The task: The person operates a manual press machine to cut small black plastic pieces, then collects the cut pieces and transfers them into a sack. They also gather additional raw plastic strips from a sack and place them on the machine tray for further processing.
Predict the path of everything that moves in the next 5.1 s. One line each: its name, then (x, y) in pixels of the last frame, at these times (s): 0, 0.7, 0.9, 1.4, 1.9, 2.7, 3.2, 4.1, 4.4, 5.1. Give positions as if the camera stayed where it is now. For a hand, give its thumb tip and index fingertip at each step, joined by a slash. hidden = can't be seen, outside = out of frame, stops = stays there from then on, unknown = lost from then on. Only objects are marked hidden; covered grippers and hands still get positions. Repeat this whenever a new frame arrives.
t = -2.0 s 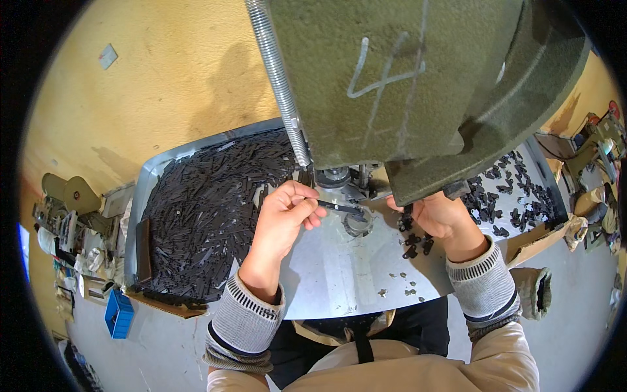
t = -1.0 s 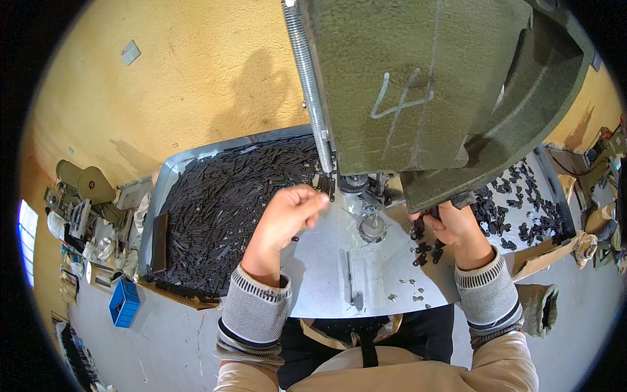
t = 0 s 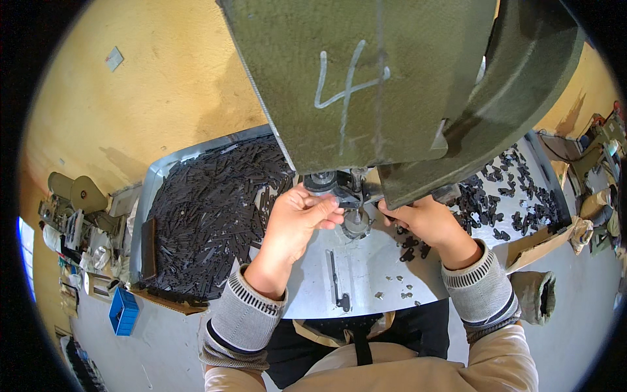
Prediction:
black riveted metal linkage: hidden (348, 214) (350, 215) (361, 210) (327, 204) (338, 215) (330, 274) stops
black riveted metal linkage: hidden hidden hidden hidden hidden hidden hidden hidden (338, 205) (354, 217)
left hand: (332, 198)/(329, 196) (335, 208)/(332, 209) (334, 208)/(333, 209) (335, 205)/(334, 207) (297, 189)/(298, 183) (312, 208)/(314, 202) (305, 197)/(303, 194) (302, 213)/(296, 212) (340, 210)/(333, 210) (343, 224)/(341, 217)
right hand: (383, 207)/(384, 212) (369, 214)/(374, 214) (374, 219)/(375, 217) (418, 260)/(418, 255) (363, 208)/(366, 196) (399, 198)/(385, 192) (400, 190)/(388, 197) (386, 201)/(388, 208) (385, 204)/(385, 213) (374, 214)/(376, 221)

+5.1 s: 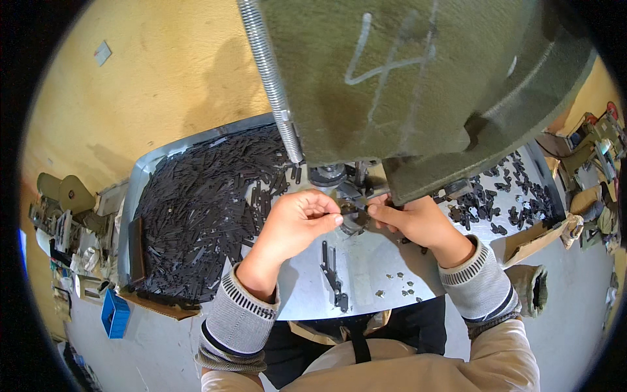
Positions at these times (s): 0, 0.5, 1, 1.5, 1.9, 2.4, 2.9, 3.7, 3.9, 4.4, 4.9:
black riveted metal linkage: (351, 212) (354, 208) (348, 200) (333, 206) (334, 211) (343, 273) stops
black riveted metal linkage: hidden hidden hidden hidden hidden hidden (318, 198) (348, 209) (347, 210) (357, 204) (323, 202)
left hand: (340, 220)/(337, 212) (330, 208)/(331, 210) (317, 190)/(319, 195) (304, 194)/(307, 188) (307, 203)/(309, 197) (307, 208)/(304, 206) (315, 212)/(310, 200) (331, 199)/(327, 200) (330, 201)/(329, 201) (327, 199)/(328, 200) (293, 184)/(295, 178)
right hand: (373, 208)/(374, 216) (417, 231)/(418, 223) (393, 216)/(394, 207) (376, 207)/(376, 203) (399, 187)/(384, 187) (398, 189)/(391, 191) (384, 201)/(386, 206) (366, 209)/(367, 215) (368, 210)/(370, 214) (429, 241)/(427, 234) (365, 212)/(364, 202)

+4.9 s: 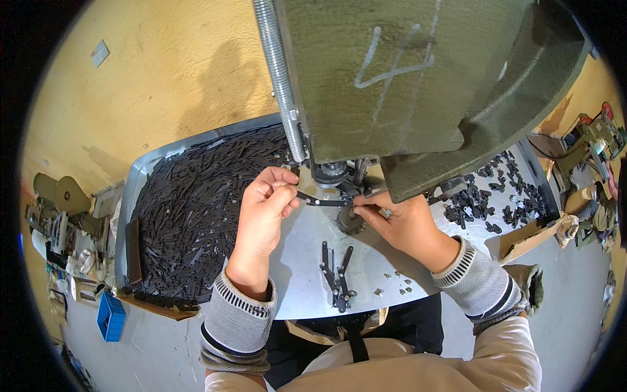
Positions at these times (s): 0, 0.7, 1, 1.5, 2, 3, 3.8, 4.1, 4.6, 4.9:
black riveted metal linkage: (321, 202) (331, 208) (334, 226) (339, 259) (342, 281) stops
left hand: (292, 185)/(294, 178) (305, 196)/(306, 190) (303, 197)/(305, 191) (314, 237)/(316, 231) (319, 241)/(314, 236) (309, 224)/(304, 222) (311, 223)/(306, 223) stops
right hand: (362, 212)/(362, 202) (416, 180)/(417, 166) (433, 165)/(428, 155) (412, 179)/(413, 164) (402, 184)/(403, 168) (440, 152)/(438, 147) (409, 189)/(408, 191) (394, 191)/(393, 181) (395, 214)/(394, 210) (398, 206)/(398, 210)

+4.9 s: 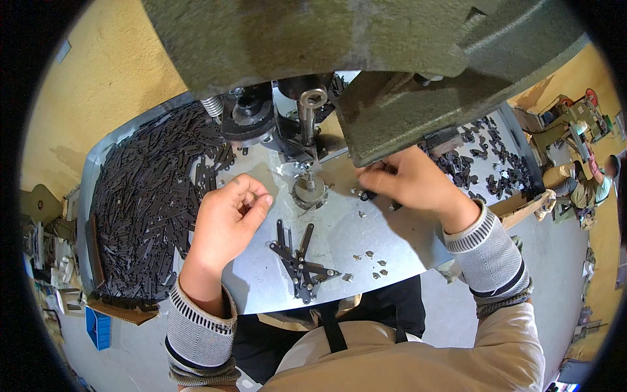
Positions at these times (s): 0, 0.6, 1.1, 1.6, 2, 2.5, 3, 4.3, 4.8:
bunch of small silver rivets: (368, 266) (368, 266) (370, 268) (379, 272) (369, 269) (374, 272) (379, 274) hidden hidden
left hand: (268, 201)/(261, 200) (266, 200)/(259, 200) (248, 240)/(243, 236) (296, 289)/(288, 286) (320, 271)/(320, 263) (357, 264)/(359, 254) (339, 282)/(351, 269) (383, 343)/(388, 342) (346, 378)/(349, 356)
right hand: (366, 174)/(367, 179) (405, 181)/(409, 189) (374, 258)/(375, 247) (406, 264)/(398, 258) (391, 265)/(392, 260) (414, 251)/(408, 254) (387, 279)/(390, 269) unknown

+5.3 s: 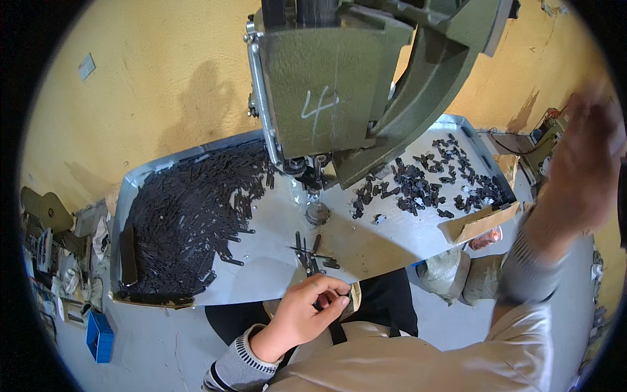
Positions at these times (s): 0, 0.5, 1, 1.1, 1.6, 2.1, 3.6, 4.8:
bunch of small silver rivets: hidden hidden hidden hidden hidden (352, 215) (357, 232) (355, 231)
left hand: (347, 303)/(347, 291) (364, 287)/(363, 274) (386, 305)/(395, 309) (380, 298)/(391, 305) (360, 283)/(379, 285) (355, 268)/(382, 271) (356, 272)/(382, 276) (355, 274)/(382, 279)

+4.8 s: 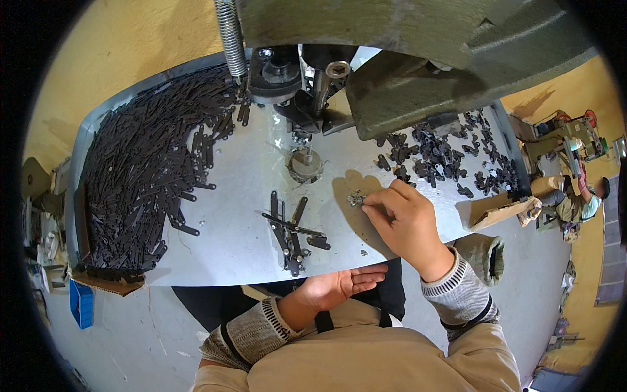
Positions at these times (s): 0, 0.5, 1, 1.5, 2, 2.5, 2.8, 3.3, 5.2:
left hand: (345, 247)/(376, 255) (346, 250)/(376, 259) (341, 247)/(375, 257) (341, 240)/(373, 254) (342, 239)/(372, 256) (348, 246)/(378, 250) (347, 250)/(377, 253) (340, 249)/(359, 248) (265, 61)/(274, 50)
right hand: (370, 209)/(372, 204) (383, 211)/(386, 206) (413, 269)/(412, 280) unknown

